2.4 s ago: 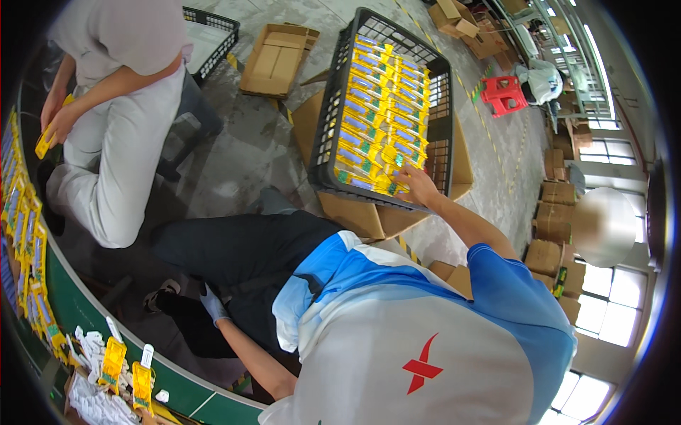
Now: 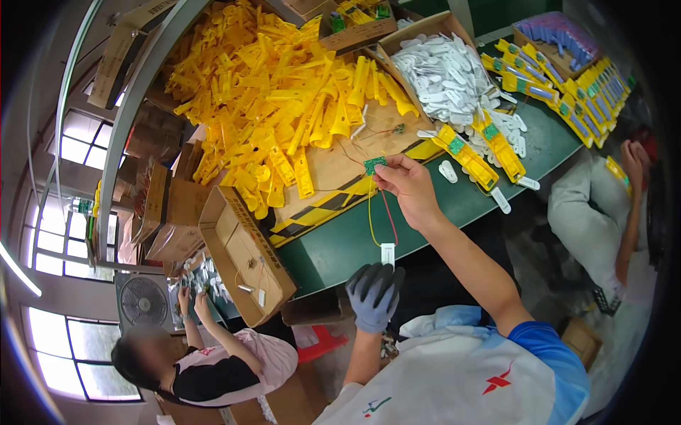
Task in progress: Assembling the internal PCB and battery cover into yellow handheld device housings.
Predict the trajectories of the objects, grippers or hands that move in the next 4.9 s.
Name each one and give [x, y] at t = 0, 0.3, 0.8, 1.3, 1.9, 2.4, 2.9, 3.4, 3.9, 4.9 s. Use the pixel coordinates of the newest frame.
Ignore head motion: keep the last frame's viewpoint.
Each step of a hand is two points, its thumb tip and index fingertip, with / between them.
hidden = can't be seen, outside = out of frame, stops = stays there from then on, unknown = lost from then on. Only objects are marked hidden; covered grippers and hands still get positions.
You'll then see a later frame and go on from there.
green circuit board with wires and white module: [375, 166] [382, 195] [387, 233] [395, 248] [390, 226] [362, 210] [394, 207] [388, 234] [394, 232] [401, 322]
yellow plastic housing: [302, 173] [302, 173] [302, 173] [302, 173] [302, 173] [302, 173] [302, 173] [302, 173] [302, 173] [330, 240]
left hand: [392, 277]/[397, 269] [406, 267]/[396, 248] [372, 245]/[363, 232] [382, 253]/[378, 247] [370, 235]/[359, 229] [349, 227]/[335, 220] [400, 240]/[388, 223] [392, 242]/[380, 226] [393, 240]/[386, 228] [348, 266]/[320, 240]
right hand: [381, 165]/[382, 163] [388, 194]/[387, 189] [397, 240]/[393, 230] [410, 245]/[404, 240] [424, 269]/[413, 252] [430, 257]/[420, 239] [407, 229]/[396, 200] [410, 236]/[403, 221] [407, 238]/[401, 228] [409, 320]/[405, 314]

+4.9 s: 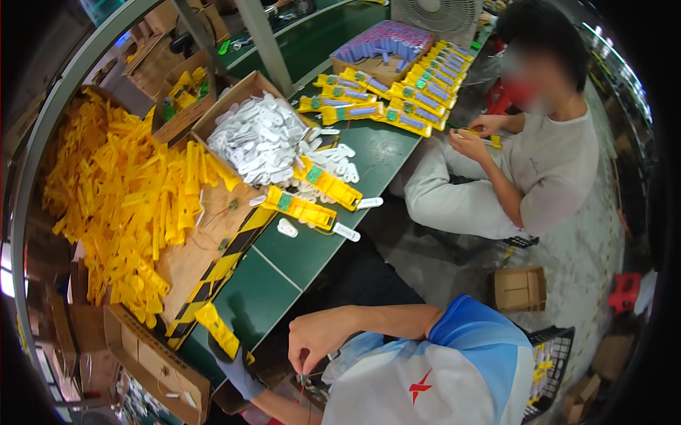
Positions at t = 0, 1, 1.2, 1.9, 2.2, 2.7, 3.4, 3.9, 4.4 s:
green circuit board with wires and white module: [303, 379] [272, 260] [271, 273] [268, 274] [266, 276] stops
yellow plastic housing: [217, 329] [275, 282] [279, 282] [281, 283] [283, 281] [284, 283] stops
left hand: [243, 346]/[208, 333] [252, 286]/[263, 268] [255, 287]/[261, 269] [264, 282]/[265, 270] [265, 285]/[266, 275] [270, 279]/[271, 275] [266, 280]/[266, 273] stops
right hand: [309, 375]/[303, 370] [280, 257]/[276, 252] [277, 268]/[273, 263] [274, 272]/[273, 267] [270, 272]/[274, 268] [273, 271]/[281, 271] [273, 276]/[281, 277] stops

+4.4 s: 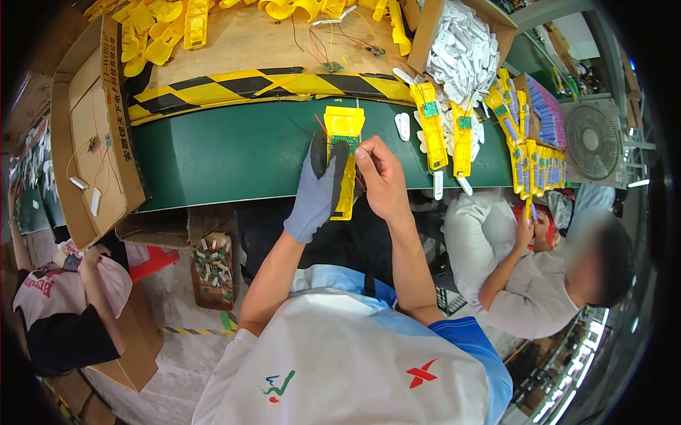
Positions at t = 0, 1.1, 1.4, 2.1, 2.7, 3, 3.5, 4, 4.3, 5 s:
green circuit board with wires and white module: [344, 145] [348, 130] [337, 131] [349, 135] [349, 136] [353, 137] [349, 136] [304, 122] [317, 123] [260, 117]
yellow plastic housing: [343, 163] [345, 151] [335, 152] [344, 153] [344, 150] [347, 151] [343, 149] [310, 140] [312, 142] [278, 142]
small white oval plastic cover: [401, 126] [399, 124] [379, 131] [367, 153] [360, 138] [363, 139] [357, 135] [318, 125] [322, 127] [273, 115]
left hand: [344, 145]/[345, 137] [340, 138]/[339, 113] [336, 134]/[334, 119] [344, 140]/[343, 124] [344, 145]/[341, 124] [350, 148]/[349, 127] [347, 149]/[347, 130] [306, 126]/[287, 105] [314, 123]/[294, 101] [266, 130]/[265, 111]
right hand: [358, 151]/[358, 161] [415, 130]/[417, 127] [398, 137]/[393, 136] [363, 152]/[364, 152] [354, 154]/[356, 127] [357, 155]/[360, 130] [357, 152]/[359, 126] [347, 199]/[346, 188] [354, 189]/[350, 181] [329, 188]/[351, 147]

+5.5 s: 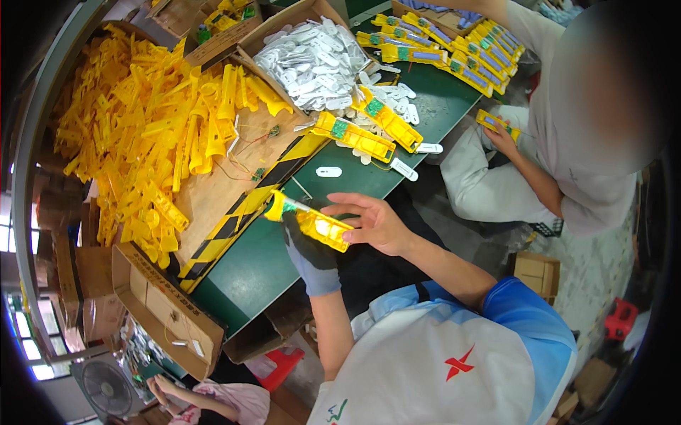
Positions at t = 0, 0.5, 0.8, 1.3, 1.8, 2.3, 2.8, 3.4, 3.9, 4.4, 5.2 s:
green circuit board with wires and white module: [289, 209] [426, 82] stops
yellow plastic housing: [310, 221] [436, 94] stops
green circuit board with wires and white module: [259, 174] [259, 174] [259, 174] [259, 174] [257, 185] [258, 196] [266, 228] [304, 257] [311, 229] [330, 230] [316, 211]
left hand: [285, 219]/[297, 207] [311, 217]/[322, 200] [301, 213]/[312, 198] [237, 148]/[223, 143] [239, 195]/[224, 181] [242, 210]/[223, 197] [256, 287]/[242, 272] [286, 251]/[286, 233] [307, 240]/[286, 233] [273, 276]/[241, 271] [347, 260]/[336, 247]
right hand: [346, 239]/[330, 200] [463, 110]/[457, 98] [468, 102]/[471, 93] [398, 209]/[396, 211] [318, 222]/[311, 215] [263, 195]/[266, 185] [273, 213]/[273, 204] [314, 252]/[306, 245] [309, 240]/[302, 223] [316, 243]/[301, 223] [325, 201]/[314, 198]

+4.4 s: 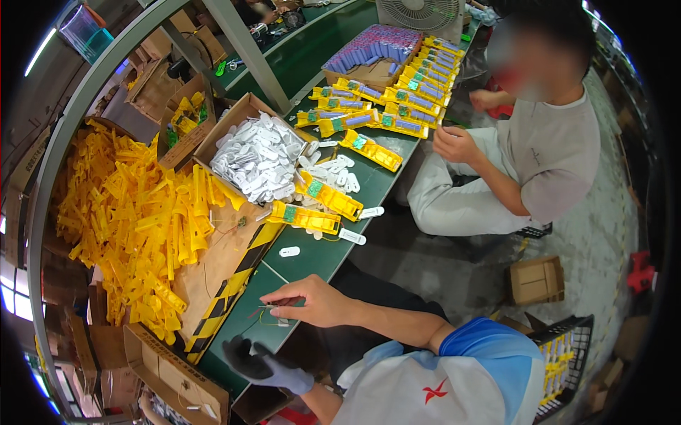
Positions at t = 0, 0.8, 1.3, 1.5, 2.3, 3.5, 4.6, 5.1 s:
green circuit board with wires and white module: [279, 305] [275, 289] [270, 288] [270, 302] [284, 320] [293, 288] [319, 291] [295, 373]
left hand: [252, 343]/[227, 341] [322, 322]/[311, 312] [297, 324]/[280, 313] [295, 315]/[271, 305] [281, 321]/[279, 323] [298, 278]/[289, 276] [209, 249]/[191, 240] [235, 363]/[208, 367]
right hand: [278, 314]/[266, 300] [284, 279]/[276, 277] [284, 276]/[276, 274] [283, 292]/[276, 290] [298, 317]/[288, 313] [311, 276]/[308, 270] [335, 284]/[334, 278] [309, 354]/[308, 350]

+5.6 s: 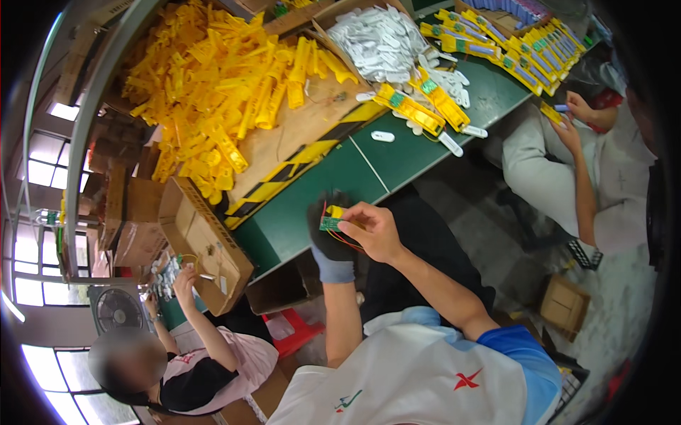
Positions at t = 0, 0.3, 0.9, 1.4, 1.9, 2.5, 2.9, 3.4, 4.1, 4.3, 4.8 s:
green circuit board with wires and white module: [331, 223] [345, 250] [338, 253] [370, 219] [348, 249] [359, 245] [360, 242] [351, 240] [351, 240] [356, 235] [334, 237]
yellow plastic housing: [336, 212] [360, 261] [369, 282] [353, 254] [352, 245] [363, 252] [365, 251] [358, 252] [358, 255] [362, 249] [343, 247]
left hand: [317, 209]/[325, 191] [350, 248]/[340, 228] [366, 268]/[367, 258] [354, 248]/[346, 235] [325, 243]/[339, 230] [334, 244]/[355, 229] [340, 244]/[354, 230] [350, 248]/[349, 234] [345, 246]/[347, 235] [350, 240]/[351, 227] [335, 233]/[339, 226]
right hand: [343, 226]/[344, 221] [352, 245]/[350, 238] [350, 243]/[345, 238] [380, 214]/[373, 203] [361, 249]/[357, 243] [368, 240]/[365, 236] [369, 237]/[367, 233] [360, 236]/[364, 237] [359, 238]/[366, 244] [363, 234]/[372, 240] [379, 250]/[376, 244]

